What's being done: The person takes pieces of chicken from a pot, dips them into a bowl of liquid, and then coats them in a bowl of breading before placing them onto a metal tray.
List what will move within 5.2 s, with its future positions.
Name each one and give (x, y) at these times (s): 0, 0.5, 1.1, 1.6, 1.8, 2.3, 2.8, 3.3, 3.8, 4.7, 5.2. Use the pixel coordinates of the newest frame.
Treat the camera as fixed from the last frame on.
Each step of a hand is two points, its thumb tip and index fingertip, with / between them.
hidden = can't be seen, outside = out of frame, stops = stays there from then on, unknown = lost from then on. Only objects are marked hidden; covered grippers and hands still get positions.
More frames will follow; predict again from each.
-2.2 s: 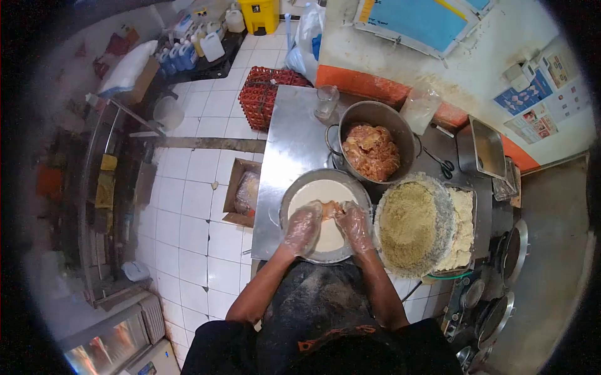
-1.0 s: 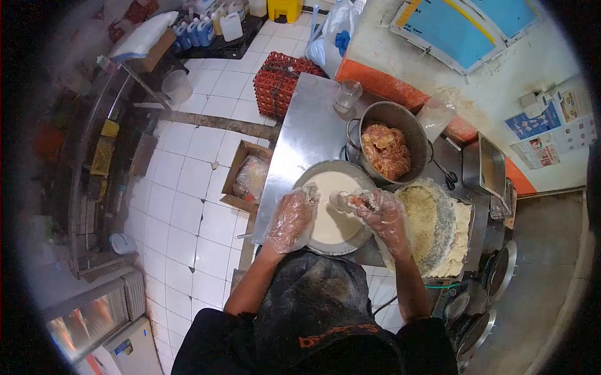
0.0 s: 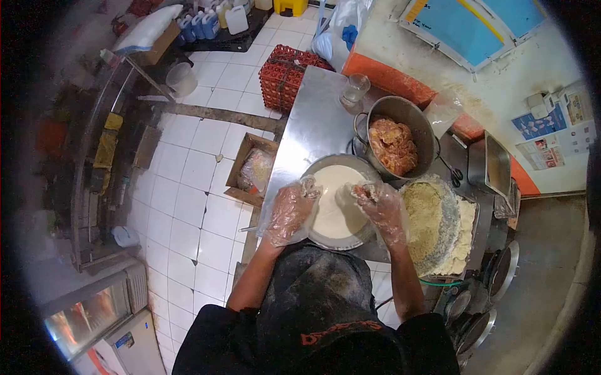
chicken piece: (347, 196) (339, 213) (354, 200) (355, 198) (353, 199) (357, 202) (354, 206) (421, 219) (412, 234) stops
left hand: (316, 190)/(306, 189) (320, 198)/(310, 190) (322, 201)/(314, 187) (327, 201)/(318, 186) (315, 203)/(320, 189) (312, 204)/(322, 189) (321, 185)/(314, 180) (339, 199)/(328, 186) (400, 231)/(393, 218) (405, 193)/(409, 186) (398, 211)/(401, 207)
right hand: (354, 196)/(360, 192) (337, 217)/(345, 213) (370, 209)/(373, 199) (370, 200)/(374, 190) (368, 202)/(372, 193) (367, 212)/(372, 201) (364, 215)/(368, 203) (437, 227)/(440, 216) (423, 261)/(429, 252) (434, 215)/(436, 210) (405, 232)/(406, 226)

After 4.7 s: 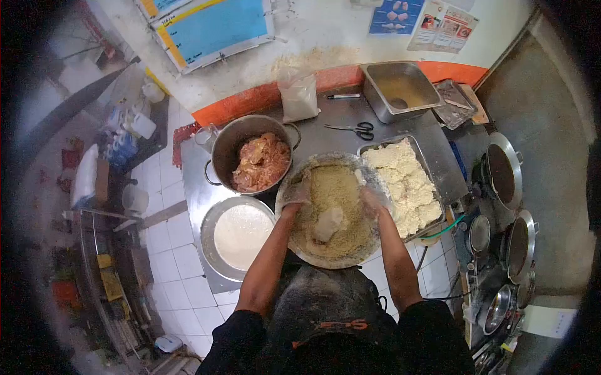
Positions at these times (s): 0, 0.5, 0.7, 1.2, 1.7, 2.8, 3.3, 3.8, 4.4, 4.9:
chicken piece: (329, 224) (329, 224) hidden hidden hidden (335, 222) (332, 199) (340, 232) (329, 214) hidden
left hand: (310, 187)/(313, 178) (314, 207)/(317, 202) (312, 212)/(320, 204) (304, 218)/(315, 207) (286, 202)/(287, 184) (325, 224)/(316, 222) (320, 214)/(311, 202) (330, 232)/(321, 225) (312, 217)/(315, 210) (305, 221)/(305, 217)
right hand: (355, 186)/(359, 178) (361, 212)/(358, 206) (361, 220)/(358, 213) (359, 222)/(358, 215) (317, 195)/(313, 186) (348, 213)/(345, 211) (366, 181)/(353, 178) (356, 230)/(350, 214) (349, 202)/(349, 188) (310, 183)/(313, 174)

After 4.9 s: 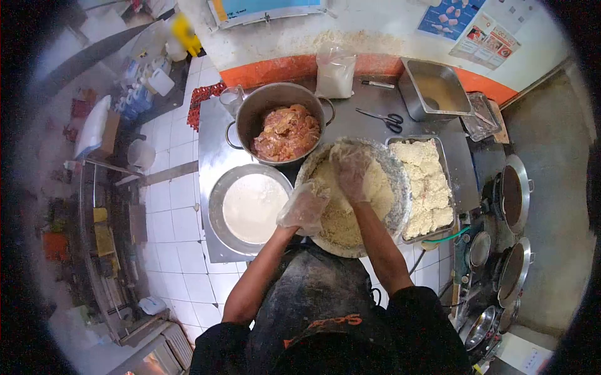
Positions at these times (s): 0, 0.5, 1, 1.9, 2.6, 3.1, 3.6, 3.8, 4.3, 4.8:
chicken piece: hidden hidden hidden hidden (347, 208) hidden hidden hidden (350, 187) (344, 192)
left hand: (320, 201)/(320, 197) (335, 185)/(332, 176) (352, 180)/(343, 172) (333, 188)/(332, 183) (337, 207)/(335, 200) (318, 195)/(319, 186) (335, 183)/(329, 173) (347, 174)/(332, 164) (352, 187)/(355, 166) (323, 191)/(323, 177)
right hand: (333, 163)/(337, 155) (363, 165)/(375, 156) (388, 184)/(388, 172) (378, 186)/(382, 180) (357, 195)/(359, 196) (345, 160)/(348, 152) (358, 169)/(363, 161) (378, 177)/(383, 170) (375, 189)/(376, 182) (362, 195)/(363, 182)

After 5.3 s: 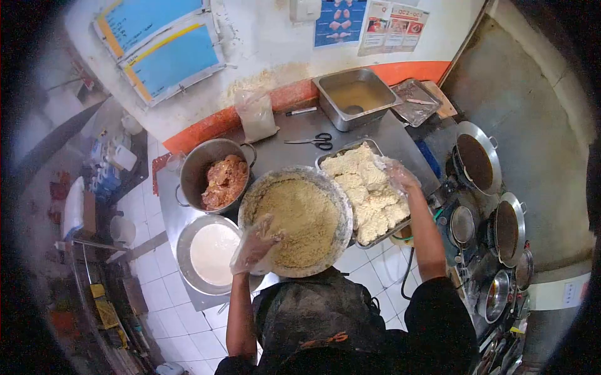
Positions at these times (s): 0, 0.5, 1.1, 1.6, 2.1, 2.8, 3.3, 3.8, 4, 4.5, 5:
chicken piece: (374, 174) (358, 175) (350, 172) stops
chicken piece: hidden hidden hidden hidden (239, 175) (221, 192) (200, 238) (213, 251) (224, 250) (206, 241) (216, 255)
left hand: (282, 236)/(267, 215) (289, 237)/(282, 222) (305, 242)/(303, 228) (311, 250)/(311, 237) (267, 261)/(278, 246) (211, 217)/(209, 205) (197, 243)/(196, 235) (203, 252)/(203, 250) (222, 260)/(221, 256) (166, 257)/(162, 250) (182, 260)/(182, 255)
right hand: (379, 170)/(379, 160) (350, 170)/(347, 167) (365, 173)/(360, 166) (349, 198)/(345, 189) (230, 164)/(234, 160) (224, 176)/(223, 171) (208, 234)/(208, 220) (223, 247)/(227, 245) (221, 247)/(225, 243) (215, 253)/(209, 248) (230, 258)/(231, 250)

